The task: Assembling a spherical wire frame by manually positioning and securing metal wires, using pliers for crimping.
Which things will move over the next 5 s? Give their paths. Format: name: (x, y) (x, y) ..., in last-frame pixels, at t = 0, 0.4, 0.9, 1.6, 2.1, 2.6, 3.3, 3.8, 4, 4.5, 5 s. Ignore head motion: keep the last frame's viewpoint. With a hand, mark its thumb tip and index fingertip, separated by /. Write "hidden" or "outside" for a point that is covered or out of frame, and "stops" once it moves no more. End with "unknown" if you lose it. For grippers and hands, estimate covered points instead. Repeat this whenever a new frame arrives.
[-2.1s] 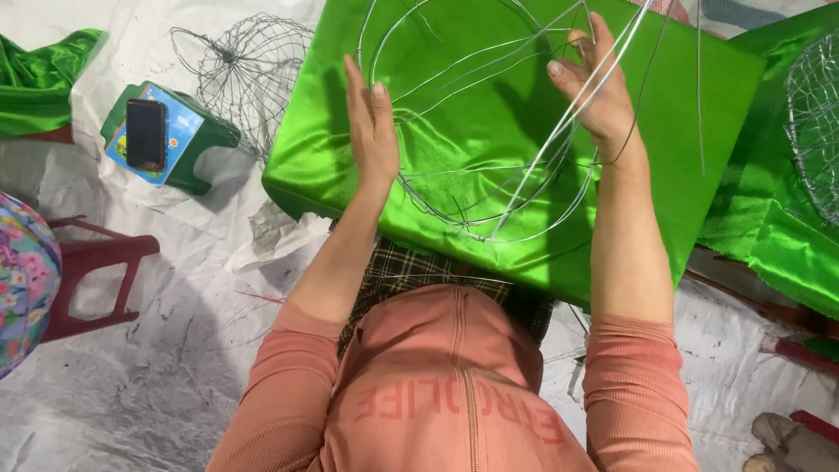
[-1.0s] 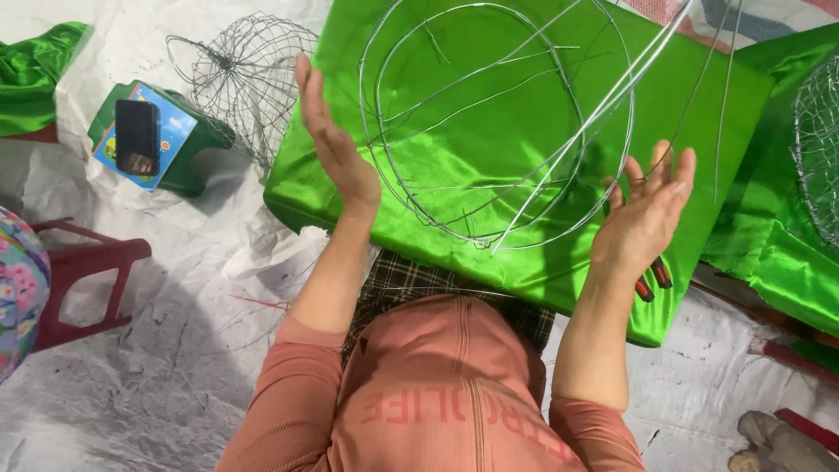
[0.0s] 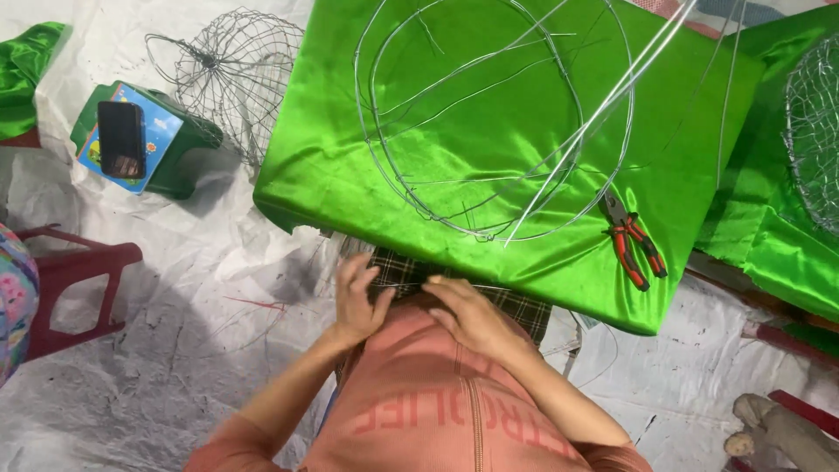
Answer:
round wire frame with upright ribs: (490, 110) (490, 110) (490, 110) (490, 110) (490, 110) (497, 109) (499, 108) (497, 111) (500, 114) (507, 123) (516, 136)
long thin metal wire: (426, 285) (421, 294) (463, 317) (461, 329) (455, 332) (455, 332) (455, 332) (455, 332) (455, 332) (455, 332) (436, 315)
left hand: (390, 285)/(374, 262) (402, 302)/(407, 289) (377, 326)/(387, 333) (390, 291)/(385, 276) (453, 224)/(468, 192) (517, 199)/(555, 186) (513, 165)/(556, 156) (590, 109)/(616, 82) (571, 106)/(593, 88) (541, 78)/(582, 27) (412, 305)/(417, 293)
right hand: (435, 307)/(425, 284) (442, 293)/(435, 287) (547, 318)/(541, 312) (501, 329)/(497, 328) (508, 332)/(499, 307) (534, 268)/(542, 264) (450, 286)/(477, 244) (465, 236)/(465, 252) (469, 246)/(463, 260) (454, 240)/(471, 206) (440, 326)/(433, 312)

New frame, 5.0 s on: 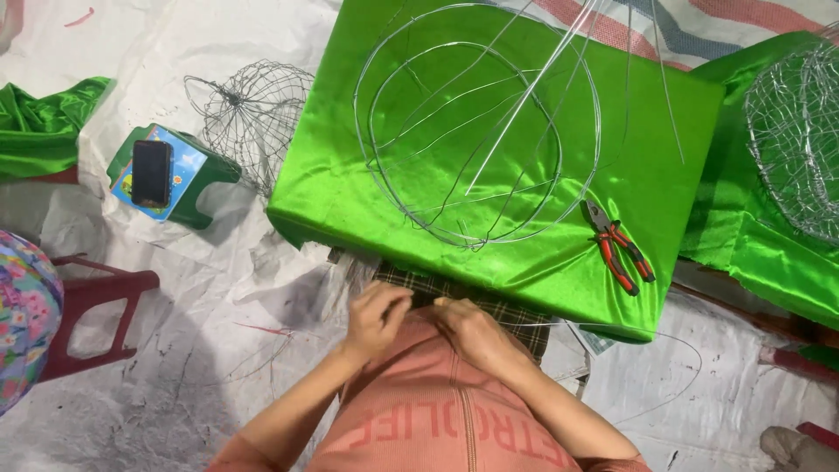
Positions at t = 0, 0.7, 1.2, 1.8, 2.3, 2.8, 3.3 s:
long thin metal wire: (430, 315) (427, 289) (469, 263) (509, 253) (533, 234) (469, 271) (471, 339)
left hand: (406, 302)/(411, 291) (327, 278)/(328, 290) (418, 166)/(359, 168) (527, 187)/(454, 191) (566, 143)/(456, 154) (495, 299)/(473, 318) (468, 313)/(461, 324)
right hand: (434, 323)/(427, 311) (516, 327)/(502, 319) (561, 337)/(548, 328) (574, 331)/(559, 316) (616, 343)/(608, 329) (530, 367)/(512, 356) (548, 386)/(530, 378)

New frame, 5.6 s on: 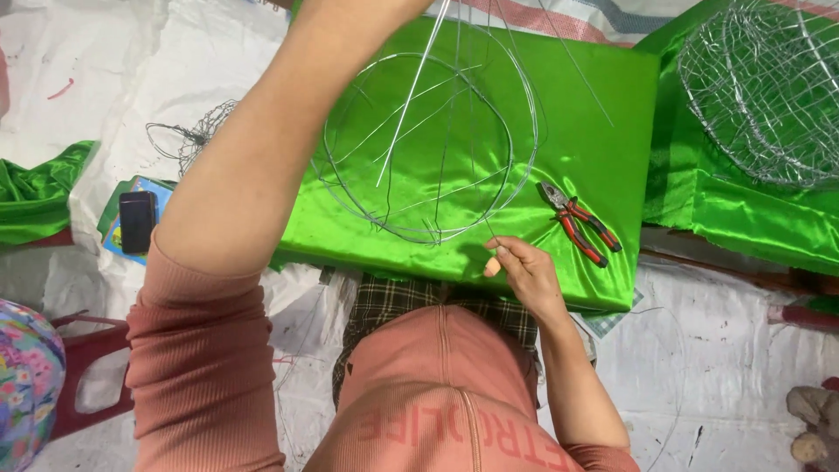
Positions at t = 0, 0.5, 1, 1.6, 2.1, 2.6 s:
long thin metal wire: (471, 164) (470, 168) (463, 171) (464, 174) (459, 258) (435, 258)
left hand: (421, 3)/(392, 13) (351, 54)/(345, 65) (318, 92)/(323, 108) (357, 149)/(374, 184) (495, 305)/(497, 271) (469, 289)/(450, 296)
right hand: (498, 249)/(483, 243) (494, 251)/(479, 247) (494, 262)/(478, 259) (497, 260)/(480, 259) (487, 304)/(470, 306) (458, 300)/(445, 315)

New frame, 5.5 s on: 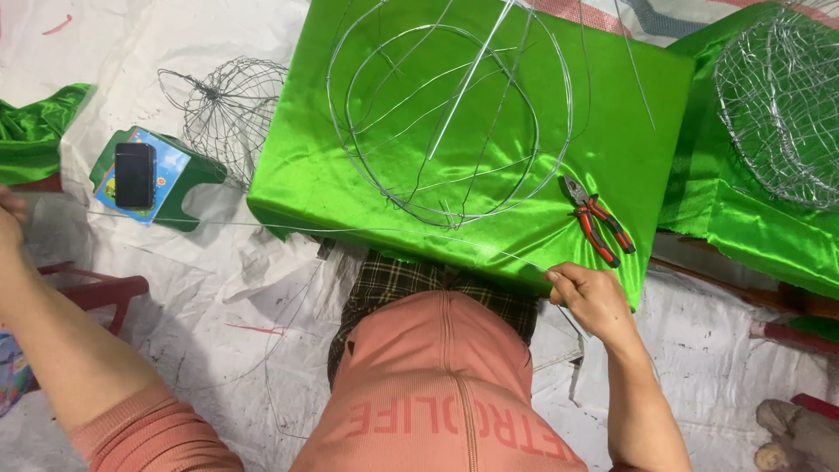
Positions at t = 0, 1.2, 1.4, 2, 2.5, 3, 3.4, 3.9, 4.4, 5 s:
long thin metal wire: (341, 232) (471, 288) (476, 289) (480, 274) (478, 268) (480, 262) (472, 259) (468, 270) (443, 272) (467, 284)
red and black pliers: (594, 216) (594, 216) (594, 216) (585, 207) (622, 265) (498, 299) (484, 297) (466, 296) (424, 312) (448, 316)
left hand: (6, 170)/(19, 168) (438, 294)/(442, 281) (446, 281)/(451, 282) (446, 268)/(450, 269) (446, 261)/(452, 262) (460, 263)/(468, 260) (457, 263)/(455, 250) (445, 273)/(455, 248) (422, 277)/(422, 282) (455, 285)/(452, 289)
right hand: (551, 275)/(545, 283) (495, 301)/(488, 301) (512, 289)/(508, 286) (579, 227)/(592, 224) (622, 270)/(599, 252) (490, 336)/(495, 327) (473, 330)/(480, 319) (454, 324)/(462, 313) (411, 330)/(421, 302) (437, 333)/(444, 328)

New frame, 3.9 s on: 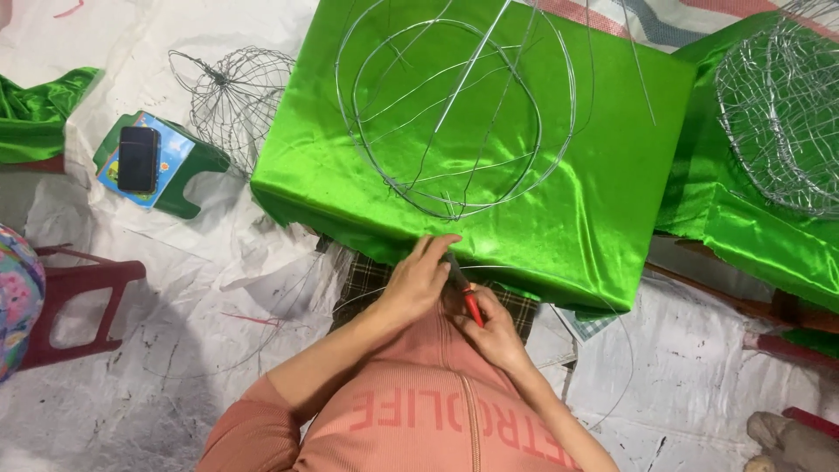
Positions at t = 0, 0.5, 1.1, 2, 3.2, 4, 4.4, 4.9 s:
long thin metal wire: (469, 266) (444, 268) (468, 280) (488, 267) (471, 256) (472, 242) (532, 262) (477, 257)
red and black pliers: (467, 292) (425, 306) (448, 311) (468, 303) (452, 284) (580, 211) (582, 219) (582, 219)
left hand: (447, 268)/(458, 244) (423, 273)/(423, 277) (456, 281)/(453, 284) (474, 265)/(473, 271) (450, 258)/(450, 264) (436, 235)/(441, 244) (478, 275)/(482, 283) (415, 261)/(425, 250)
right hand: (453, 320)/(461, 310) (411, 325)/(421, 297) (435, 329)/(443, 324) (452, 312)/(472, 287) (458, 293)/(460, 267) (556, 252)/(571, 229) (594, 262)/(583, 261) (535, 249)/(535, 264)

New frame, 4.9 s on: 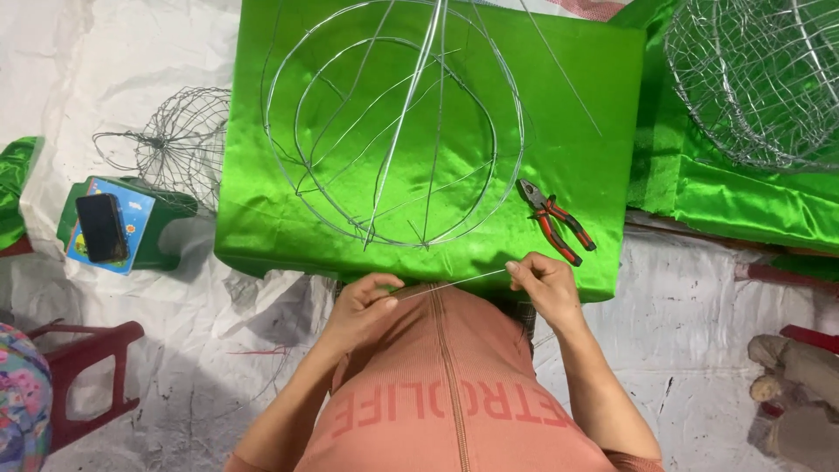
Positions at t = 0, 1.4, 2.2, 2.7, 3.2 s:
long thin metal wire: (454, 283) (392, 301) (375, 313) (384, 422) (553, 312)
left hand: (393, 301)/(401, 286) (327, 290)/(338, 282) (273, 369)/(282, 366) (343, 449)/(362, 437) (468, 347)/(483, 279)
right hand: (510, 264)/(512, 279) (452, 300)/(469, 307) (469, 307)/(460, 289) (448, 336)/(435, 279) (671, 291)/(642, 295)

